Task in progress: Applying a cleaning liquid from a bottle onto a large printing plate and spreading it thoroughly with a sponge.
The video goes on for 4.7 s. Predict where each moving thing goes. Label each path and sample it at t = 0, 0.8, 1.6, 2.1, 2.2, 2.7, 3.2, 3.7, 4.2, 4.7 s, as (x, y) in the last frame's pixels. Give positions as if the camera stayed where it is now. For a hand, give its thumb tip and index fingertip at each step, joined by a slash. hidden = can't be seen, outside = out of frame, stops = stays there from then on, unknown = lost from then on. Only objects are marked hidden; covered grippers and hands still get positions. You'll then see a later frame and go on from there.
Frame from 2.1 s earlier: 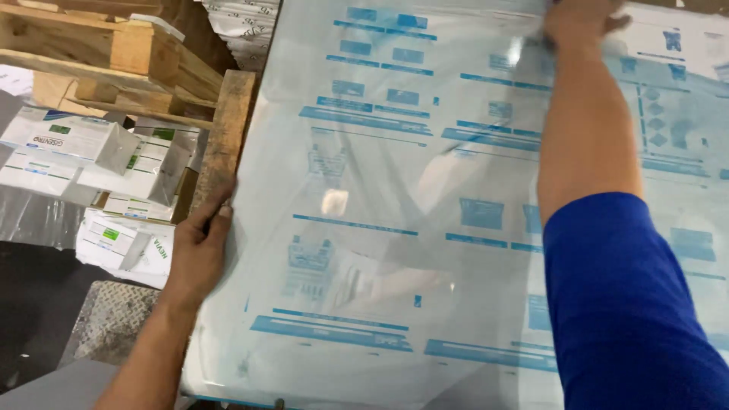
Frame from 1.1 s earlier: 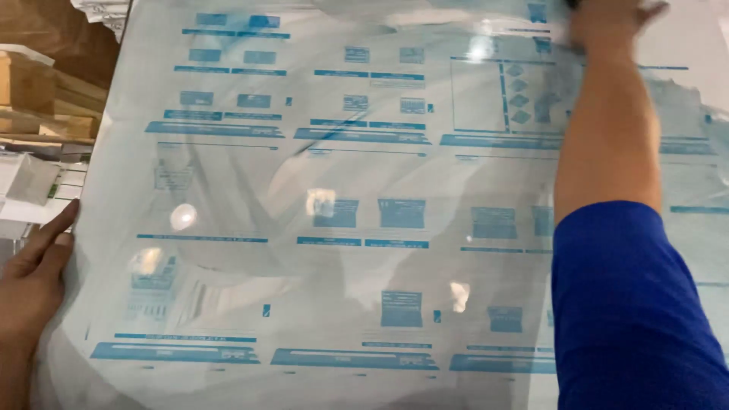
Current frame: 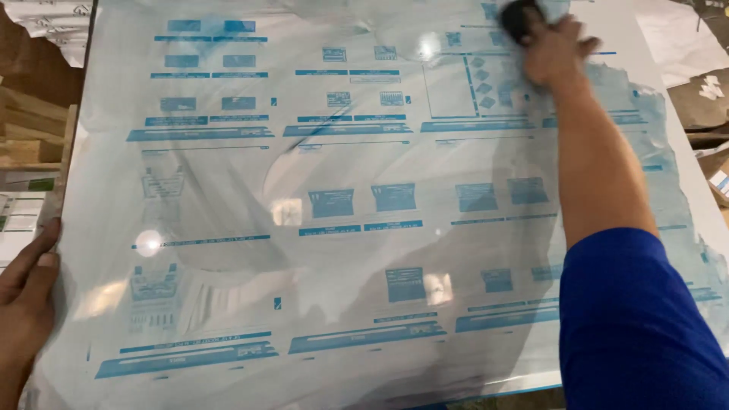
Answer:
large printing plate with blue images: (382, 188) (403, 176) (393, 159) (386, 160) (377, 160) (386, 141) (396, 146) (398, 148) (392, 134) (413, 134)
black sponge: (521, 20) (527, 8) outside outside outside (210, 23) (249, 44) (258, 73) (413, 39) (336, 53)
left hand: (55, 255)/(62, 229) (57, 256)/(64, 228) (63, 248)/(66, 217) (61, 245)/(67, 215) (56, 244)/(63, 215) (49, 240)/(55, 210) (37, 237)/(45, 207) (49, 236)/(56, 208) (48, 237)/(54, 209) (87, 219)/(105, 213)
right hand: (530, 44)/(532, 13) (488, 24)/(511, 5) outside (274, 5)/outside (260, 1)/outside (244, 51)/(218, 24) (292, 72)/(261, 41) (281, 105)/(271, 73) (403, 66)/(409, 33) (354, 83)/(344, 52)

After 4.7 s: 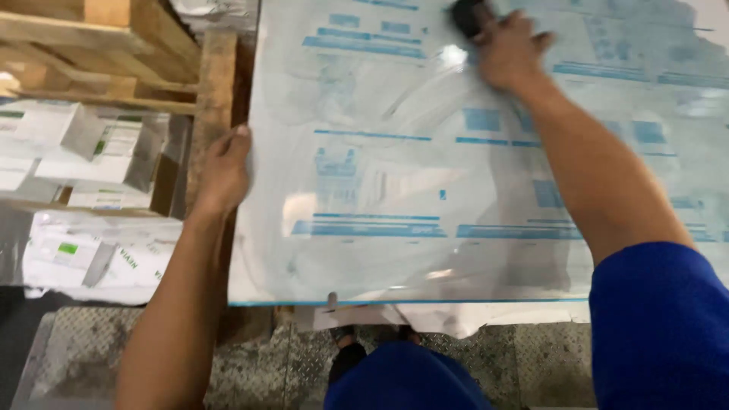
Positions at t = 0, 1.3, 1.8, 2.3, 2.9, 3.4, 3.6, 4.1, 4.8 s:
large printing plate with blue images: (501, 114) (445, 134) (472, 98) (472, 98) (472, 98) (445, 134) (440, 135) (442, 130) (434, 139)
black sponge: (470, 17) (647, 209) (666, 239) outside outside outside outside outside outside
right hand: (480, 47)/(477, 18) (646, 247)/(650, 213) (679, 277)/(680, 237) outside outside outside outside outside outside

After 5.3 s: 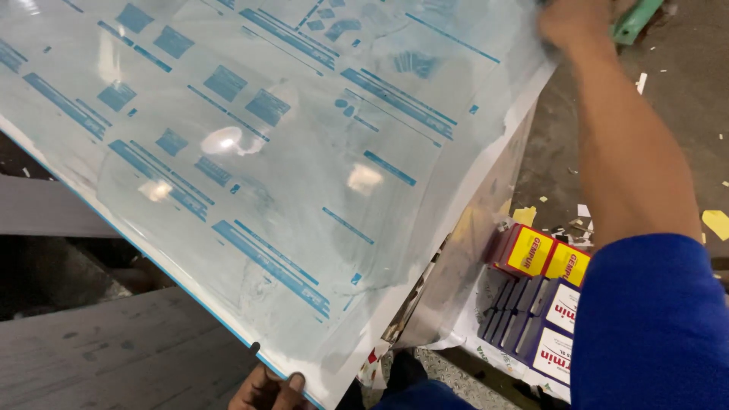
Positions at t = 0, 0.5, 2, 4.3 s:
large printing plate with blue images: (251, 91) (240, 103) (291, 161) (286, 113)
black sponge: (544, 17) (512, 3) (448, 86) outside
left hand: (289, 375)/(284, 361) (292, 373)/(288, 358) (280, 359)/(283, 364) (300, 378)/(294, 374)
right hand: (529, 18)/(521, 9) (523, 32)/(519, 13) (457, 131)/(440, 103) (456, 13)/outside

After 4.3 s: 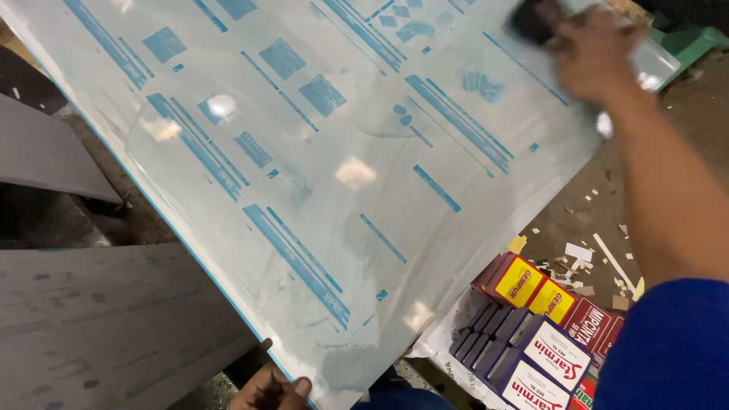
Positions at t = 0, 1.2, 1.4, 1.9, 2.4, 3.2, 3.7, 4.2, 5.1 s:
large printing plate with blue images: (330, 102) (334, 105) (340, 106) (331, 105) (330, 103) (365, 90) (340, 82) (325, 70) (364, 77)
black sponge: (533, 20) (281, 144) outside (388, 37) (338, 231) (463, 63) (425, 58) (325, 70) (405, 0)
left hand: (298, 387)/(291, 380) (307, 373)/(305, 377) (319, 374)/(317, 373) (316, 372)/(316, 372) (314, 369)/(314, 370) (221, 271)/(225, 276) (192, 246)/(199, 254) (192, 223)/(201, 220) (246, 240)/(253, 238)
right hand: (558, 52)/(539, 19) (310, 145)/(278, 138) (481, 7)/outside (413, 69)/(394, 61) (381, 219)/(331, 212) (443, 108)/(442, 72) (406, 100)/(394, 62) (328, 94)/(305, 67) (385, 39)/(380, 6)

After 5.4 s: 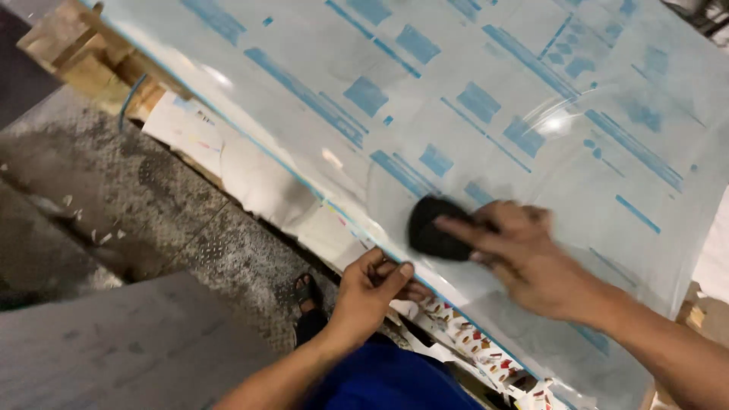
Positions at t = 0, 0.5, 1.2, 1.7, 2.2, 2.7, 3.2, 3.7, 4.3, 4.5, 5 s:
large printing plate with blue images: (478, 102) (457, 229) stops
black sponge: (441, 228) (540, 310) (346, 303) (333, 255) stops
dark grey-black sponge: hidden (388, 342) (388, 342) (388, 342) (367, 377) outside outside outside outside outside (383, 409)
clear bottle of yellowish liquid with blue cap: hidden hidden outside outside outside outside outside outside (94, 400) (142, 223) (106, 84)
left hand: (410, 268)/(410, 271) outside/(368, 392) outside outside outside outside outside outside (179, 312)/(120, 285) (211, 201)/(167, 162) (183, 102)/(142, 49)
right hand: (485, 257)/(451, 218) (535, 378)/(515, 331) (342, 315)/(349, 309) (355, 320)/(369, 284) (380, 353)/(389, 314) (351, 369)/(351, 337) (365, 392)/(363, 353) (359, 386)/(365, 344) (365, 387)/(381, 347) (363, 388)/(381, 350) (361, 390)/(378, 354)

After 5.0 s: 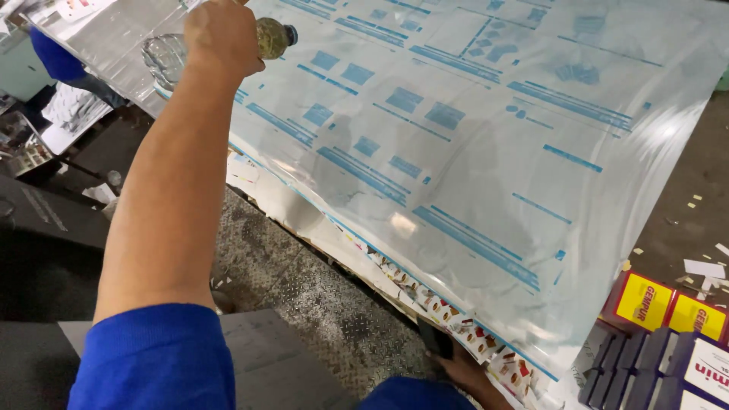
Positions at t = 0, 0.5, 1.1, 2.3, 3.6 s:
dark grey-black sponge: (435, 338) (440, 342) (441, 335) (398, 366) outside
clear bottle of yellowish liquid with blue cap: (219, 48) (230, 40) (252, 68) (219, 271) (142, 403)
left hand: (259, 67)/(237, 38) (270, 60)/(252, 39) (297, 92)/(264, 49) (290, 252)/(258, 229) (277, 333)/(261, 312)
right hand: (428, 354)/(447, 324) (432, 355)/(447, 338) (429, 352)/(445, 333) (459, 351)/(456, 352) (289, 351)/(266, 351)

